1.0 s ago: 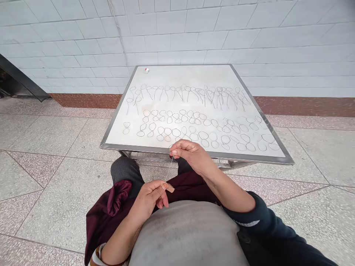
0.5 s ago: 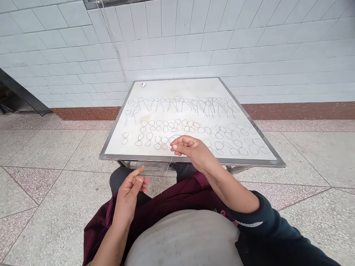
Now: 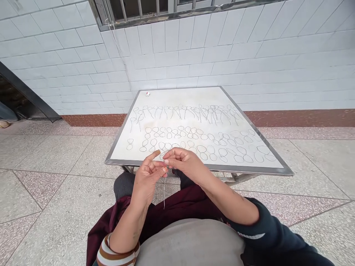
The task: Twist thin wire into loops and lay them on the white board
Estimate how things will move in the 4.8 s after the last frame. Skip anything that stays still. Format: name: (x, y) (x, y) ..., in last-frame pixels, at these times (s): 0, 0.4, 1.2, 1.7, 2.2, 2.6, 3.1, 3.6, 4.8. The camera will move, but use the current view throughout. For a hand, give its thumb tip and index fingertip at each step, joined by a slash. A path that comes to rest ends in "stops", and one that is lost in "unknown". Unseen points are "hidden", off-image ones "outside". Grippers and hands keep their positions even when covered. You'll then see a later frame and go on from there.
thin silver wire: (165, 183) (164, 186) (153, 166) (154, 173) (154, 183) (154, 177) (155, 168) (157, 166) (159, 188)
left hand: (168, 166)/(160, 151) (168, 169)/(159, 154) (152, 162)/(143, 152) (142, 161)/(143, 157) (147, 164)/(148, 159) (149, 166)/(150, 161) (151, 165)/(153, 161) (156, 164)/(155, 160) (160, 169)/(150, 154)
right hand: (164, 162)/(165, 160) (164, 161)/(163, 162) (154, 175)/(157, 176) (153, 175)/(155, 177) (151, 183)/(155, 183) (154, 179)/(157, 178) (157, 167)/(158, 167) (157, 162)/(160, 165) (160, 163)/(159, 165)

